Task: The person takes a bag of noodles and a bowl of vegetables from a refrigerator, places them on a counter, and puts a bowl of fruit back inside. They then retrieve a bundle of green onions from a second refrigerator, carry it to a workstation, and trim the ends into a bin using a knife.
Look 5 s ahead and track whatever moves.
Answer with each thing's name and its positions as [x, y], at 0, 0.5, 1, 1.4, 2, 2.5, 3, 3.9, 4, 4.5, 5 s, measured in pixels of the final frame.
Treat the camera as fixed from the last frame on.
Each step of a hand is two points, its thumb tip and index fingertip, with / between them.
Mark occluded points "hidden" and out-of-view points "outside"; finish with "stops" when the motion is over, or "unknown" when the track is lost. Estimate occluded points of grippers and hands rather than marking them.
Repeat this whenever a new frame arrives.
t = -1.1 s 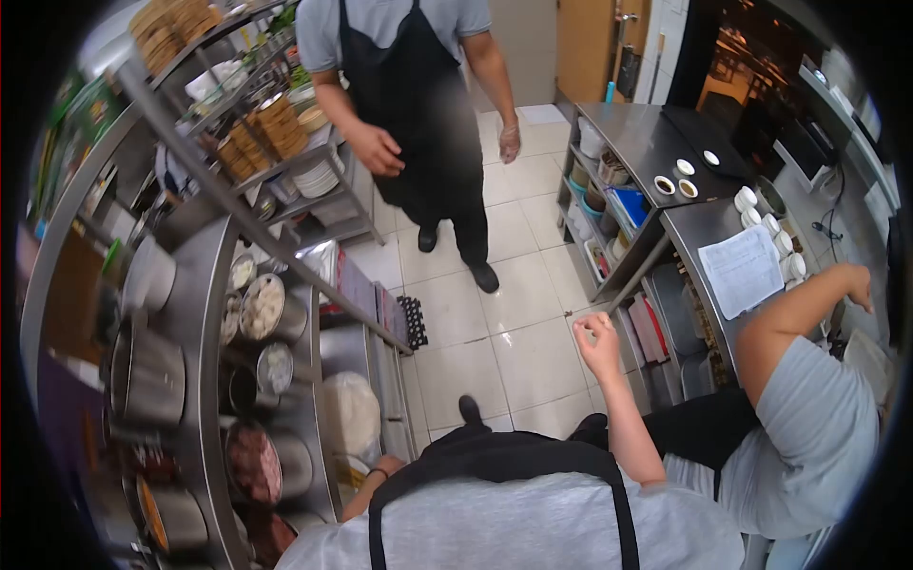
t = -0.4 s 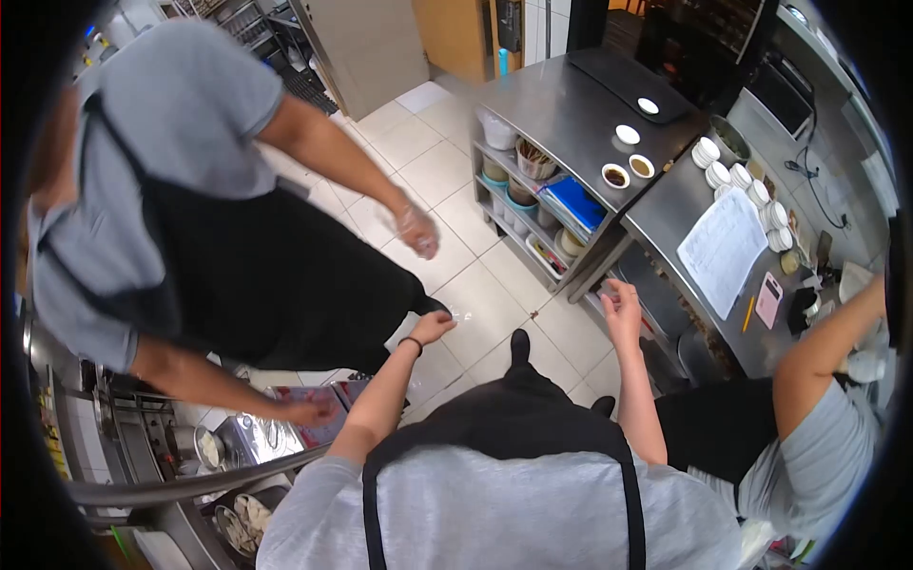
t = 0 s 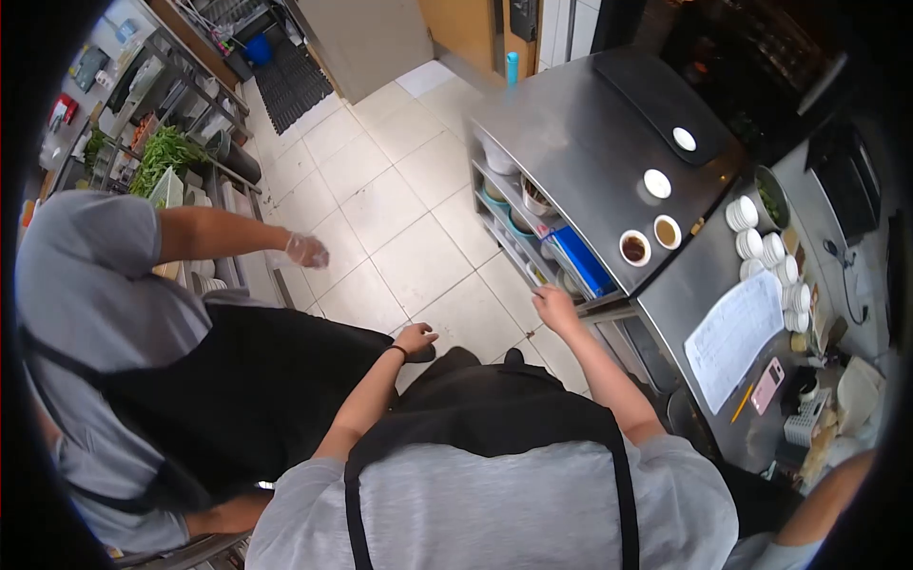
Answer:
slim knife with orange-yellow handle: hidden hidden hidden hidden [156, 142] [156, 142] [156, 142] [138, 116] [139, 114] [144, 111] [150, 113]
left hand: [437, 333]/[429, 327] [372, 256]/[367, 256] [324, 170]/[321, 176] [291, 211]/[291, 224] [236, 152]/[236, 160] [226, 117]/[226, 122] [178, 99]/[176, 102] [167, 111]/[165, 115] [167, 110]/[164, 115] [166, 108]/[163, 112] [160, 115]/[159, 118]
right hand: [536, 296]/[535, 286] [496, 184]/[505, 179] [408, 125]/[417, 126] [339, 85]/[344, 85] [366, 94]/[368, 94] [282, 77]/[285, 76] [198, 104]/[197, 108] [135, 120]/[135, 122] [137, 111]/[137, 113] [142, 103]/[143, 104] [148, 115]/[147, 115]

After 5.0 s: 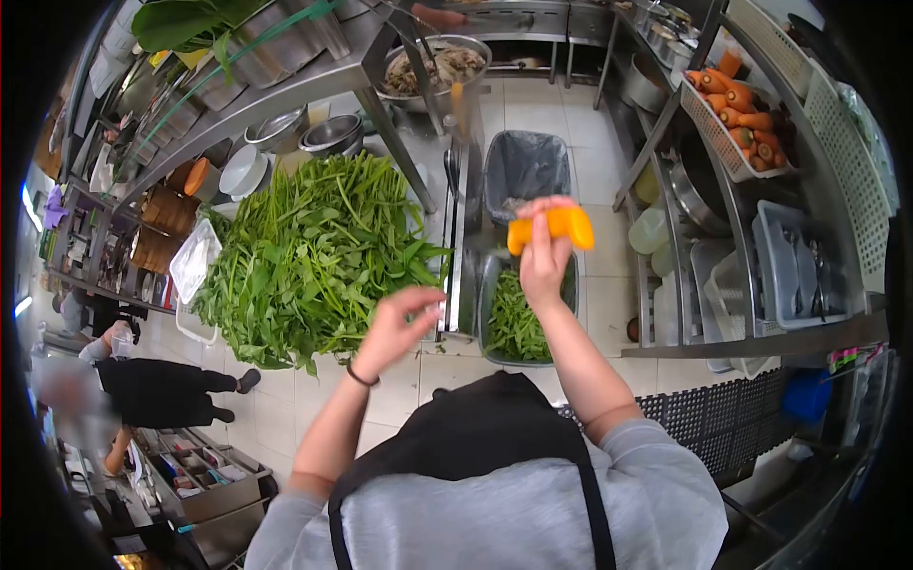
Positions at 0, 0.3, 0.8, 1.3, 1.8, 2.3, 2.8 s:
slim knife with orange-yellow handle: [525, 237] [469, 195] [442, 239] [447, 239] [447, 239] hidden hidden
wide chef's knife with yellow handle: [458, 105] [458, 105] [458, 105] [478, 39] [637, 100] [741, 382] [681, 566]
left hand: [440, 310]/[442, 296] [428, 161]/[428, 149] [464, 85]/[458, 89] [490, 33]/[475, 33] [551, 6]/[561, 17] [726, 299]/[732, 295] [659, 560]/[657, 558]
right hand: [534, 213]/[548, 200] [450, 186]/[464, 166] [454, 240]/[450, 206] [506, 265]/[511, 246] [576, 251]/[580, 239] [745, 429]/[744, 418] outside

